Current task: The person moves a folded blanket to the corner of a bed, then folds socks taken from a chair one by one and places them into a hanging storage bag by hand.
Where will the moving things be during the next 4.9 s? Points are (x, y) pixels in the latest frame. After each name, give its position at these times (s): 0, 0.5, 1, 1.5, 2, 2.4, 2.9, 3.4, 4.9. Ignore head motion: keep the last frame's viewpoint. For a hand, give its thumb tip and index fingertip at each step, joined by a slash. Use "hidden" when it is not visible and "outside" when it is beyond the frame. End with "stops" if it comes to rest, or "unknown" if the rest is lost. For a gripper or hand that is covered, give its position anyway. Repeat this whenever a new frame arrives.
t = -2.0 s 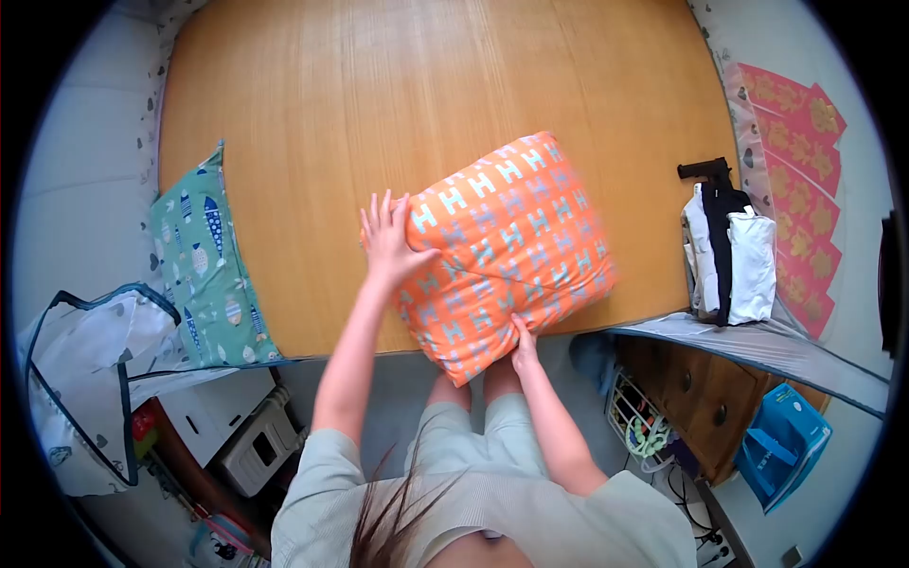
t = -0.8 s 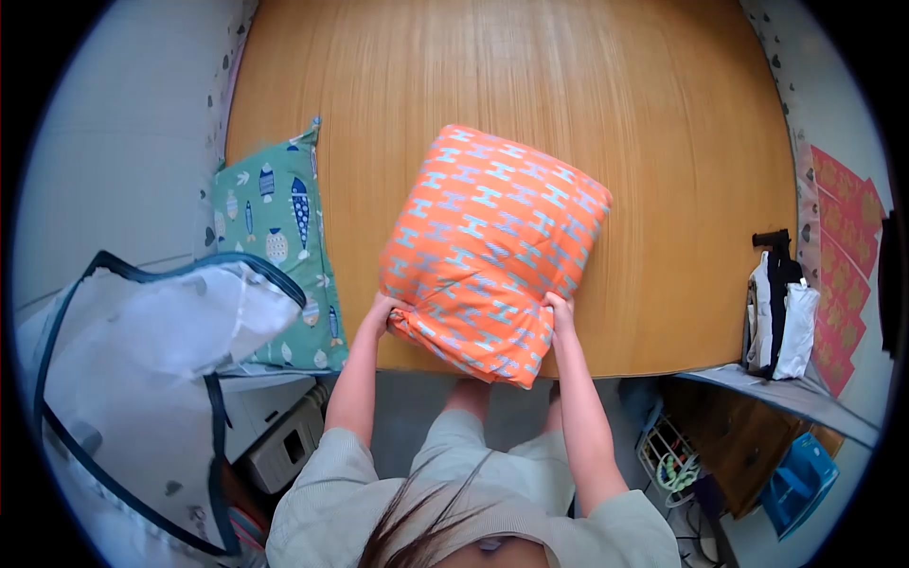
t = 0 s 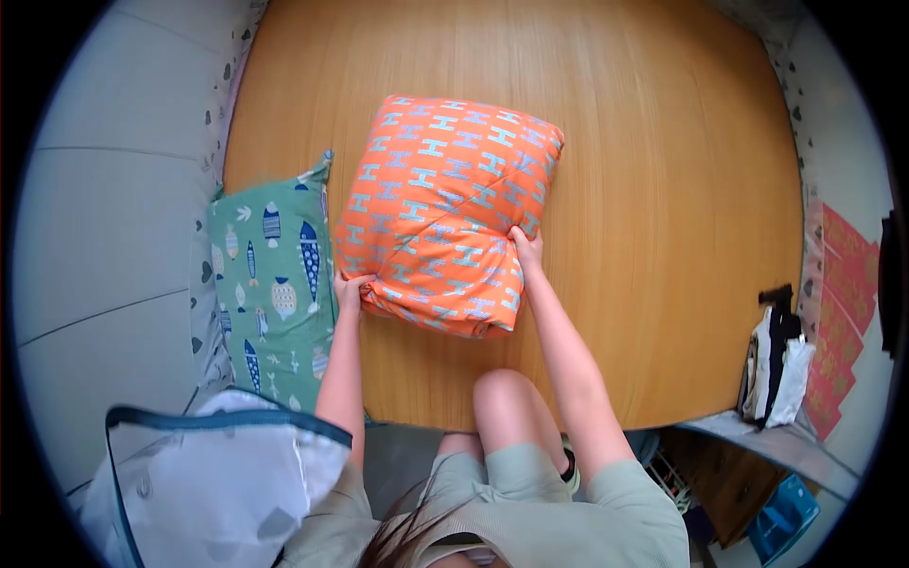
folded orange patterned blanket: (446, 210) (411, 107) (369, 84) (298, 96) (258, 114) (257, 111) (272, 107) stops
left hand: (372, 276)/(355, 259) (339, 170)/(317, 167) (300, 138)/(287, 132) (261, 169)/(256, 165) (331, 159)/(312, 141) (346, 162)/(331, 145) (461, 264)/(450, 238) (543, 325)/(544, 293) outside
right hand: (512, 227)/(517, 223) (464, 142)/(499, 128) (410, 100)/(418, 88) (329, 102)/(332, 85) (289, 120)/(293, 105) (305, 136)/(317, 107) (491, 246)/(495, 219) (561, 325)/(572, 304) outside

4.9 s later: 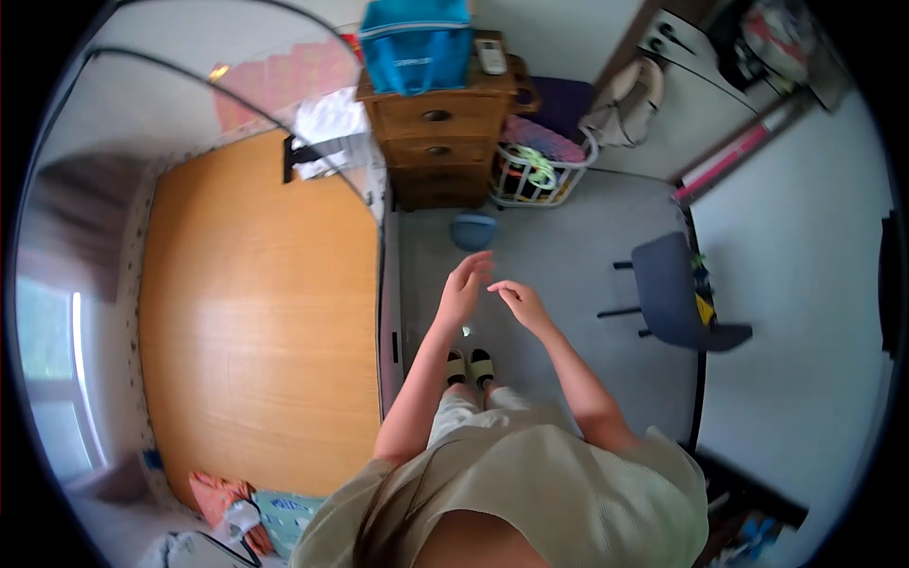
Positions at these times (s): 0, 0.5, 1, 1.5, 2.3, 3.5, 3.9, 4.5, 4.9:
yellow smiley socks: hidden (699, 303) (699, 303) (699, 303) (683, 302) (709, 269) (677, 224) (647, 178) (643, 151)
left hand: (478, 271)/(487, 254) (612, 313)/(620, 302) (701, 323)/(707, 325) (715, 276)/(719, 278) (672, 287)/(669, 281) (733, 257)/(724, 249) (698, 217)/(691, 212) (661, 158)/(656, 155) (655, 126)/(654, 130)
right hand: (503, 290)/(493, 288) (637, 321)/(632, 313) (717, 366)/(716, 358) (741, 327)/(740, 321) (713, 305)/(719, 296) (746, 274)/(741, 271) (723, 225)/(717, 222) (692, 170)/(689, 170) (684, 134)/(680, 136)

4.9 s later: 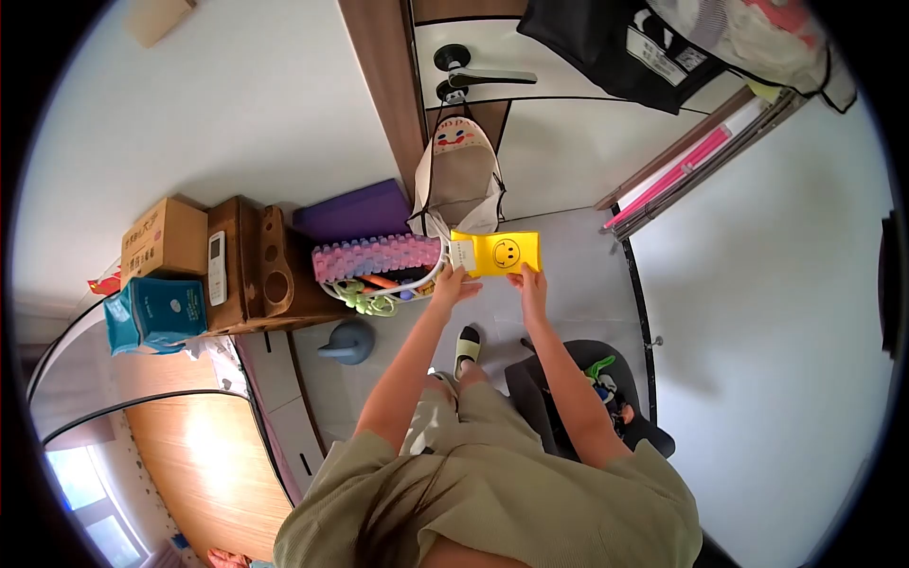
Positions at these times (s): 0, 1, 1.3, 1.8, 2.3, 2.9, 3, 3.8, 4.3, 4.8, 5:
yellow smiley socks: (496, 254) (459, 207) stops
blue and orange socks: (589, 397) (589, 397) (589, 397) (589, 397) (589, 397) (590, 396) (588, 396) (589, 386) (518, 329) (465, 276) (464, 264)
left hand: (463, 267)/(468, 266) (436, 255)/(440, 251) (452, 275)/(459, 272) (516, 329)/(523, 329) (580, 394)/(582, 394) (593, 413)/(587, 399) (593, 413)/(587, 402) (594, 401)/(594, 392) (522, 321)/(531, 318) (457, 260)/(469, 255) (448, 253)/(453, 250)
right hand: (523, 264)/(519, 261) (476, 241)/(475, 233) (489, 281)/(486, 272) (549, 342)/(548, 334) (596, 417)/(598, 410) (593, 416)/(595, 409) (592, 415)/(593, 409) (623, 400)/(622, 393) (540, 354)/(543, 349) (484, 289)/(483, 284) (481, 274)/(482, 269)

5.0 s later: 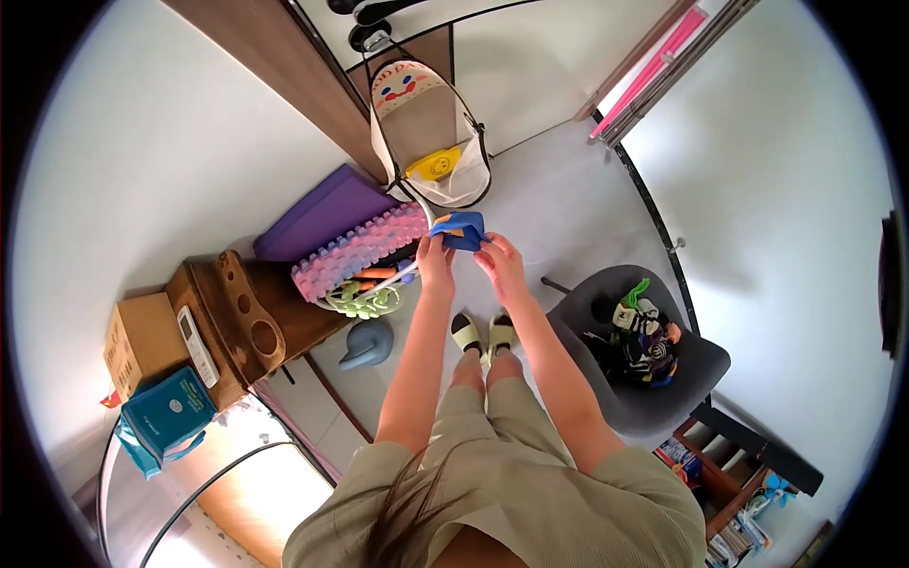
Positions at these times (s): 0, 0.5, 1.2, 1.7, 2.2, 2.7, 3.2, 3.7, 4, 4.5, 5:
blue and orange socks: (459, 230) (445, 168) (439, 173) stops
cream and black striped socks: (623, 317) (623, 317) (623, 317) (623, 317) (623, 317) (630, 320) (633, 332) (635, 328) (613, 315) (547, 278) (479, 223)
left hand: (437, 231)/(441, 224) (430, 183)/(421, 179) (457, 236)/(453, 226) (543, 283)/(547, 273) (618, 322)/(621, 319) (632, 326)/(634, 312) (649, 333)/(653, 323) (657, 327)/(658, 323) (645, 308)/(645, 303) (561, 292)/(556, 280) (465, 228)/(456, 221)
right hand: (484, 244)/(484, 237) (469, 169)/(471, 154) (491, 229)/(488, 211) (566, 286)/(570, 269) (630, 335)/(634, 323) (658, 336)/(661, 328) (660, 339)/(659, 332) (672, 343)/(674, 332) (654, 323)/(658, 308) (596, 271)/(596, 258) (523, 218)/(521, 212)

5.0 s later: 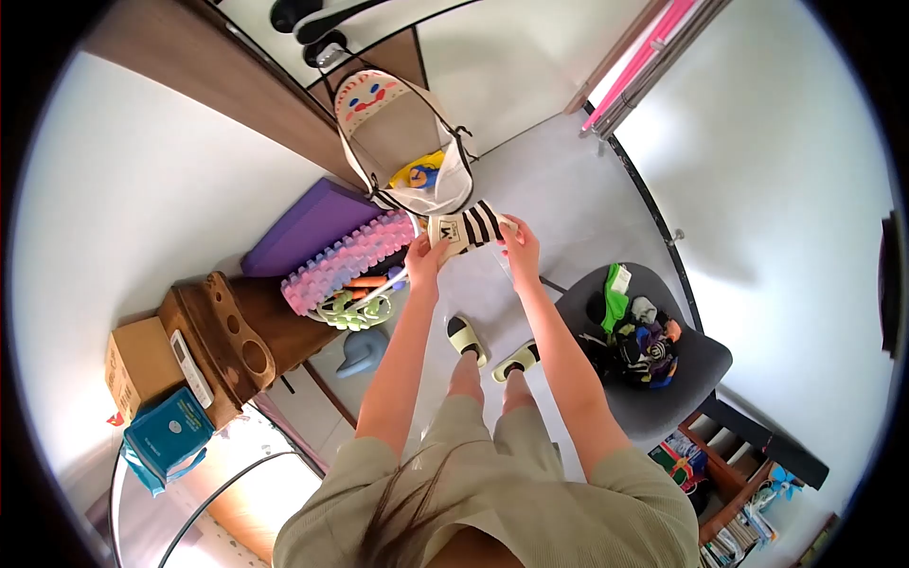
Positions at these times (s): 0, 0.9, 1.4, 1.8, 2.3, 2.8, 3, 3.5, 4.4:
cream and black striped socks: (464, 229) (424, 174) stops
green socks with white label: (615, 295) (615, 295) (615, 295) (615, 295) (612, 290) (617, 296) (618, 297) (631, 311) (587, 295)
left hand: (445, 239)/(436, 231) (458, 250)/(447, 232) (550, 287)/(550, 269) (598, 315)/(601, 306) (609, 308)/(609, 295) (623, 306)/(612, 299) (620, 309)/(612, 299) (641, 320)/(639, 302) (613, 336)/(607, 316)
right hand: (505, 226)/(503, 220) (492, 236)/(488, 224) (578, 294)/(575, 283) (616, 321)/(619, 310) (628, 322)/(634, 309) (632, 328)/(638, 323) (632, 332)/(637, 326) (662, 324)/(674, 317) (633, 299)/(625, 289)

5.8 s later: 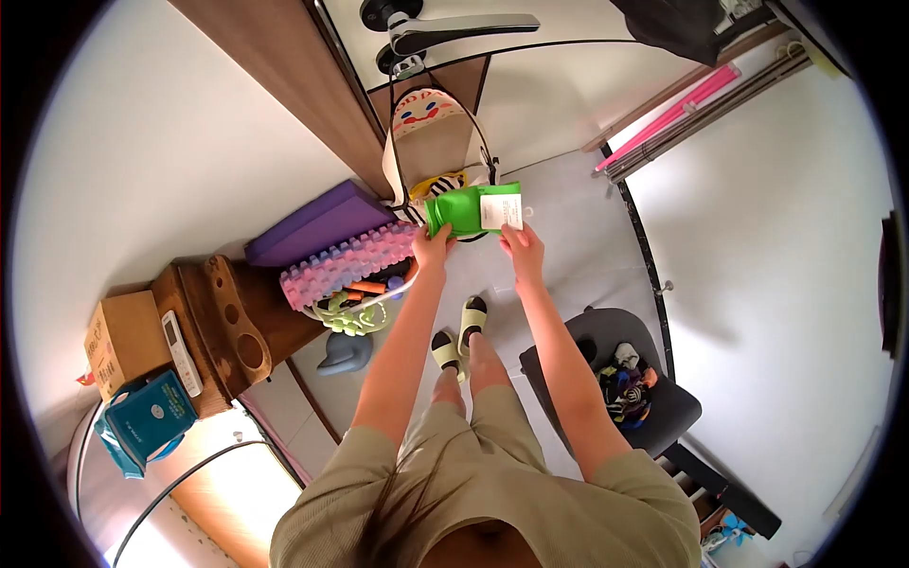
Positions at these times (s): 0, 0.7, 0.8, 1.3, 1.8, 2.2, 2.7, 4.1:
green socks with white label: (474, 210) (445, 196) stops
black socks: (592, 386) (592, 386) (592, 386) (592, 386) (592, 386) (592, 386) (591, 379) (605, 350)
left hand: (448, 225)/(441, 222) (431, 234)/(424, 221) (432, 239)/(429, 227) (468, 296)/(472, 281) (558, 343)/(563, 333) (611, 387)/(613, 383) (608, 390)/(608, 375) (620, 365)/(617, 362)
right hand: (505, 228)/(506, 221) (462, 220)/(470, 205) (463, 231)/(464, 217) (503, 296)/(505, 280) (573, 356)/(576, 343) (610, 401)/(614, 391) (618, 403)/(623, 394) (634, 382)/(650, 367)

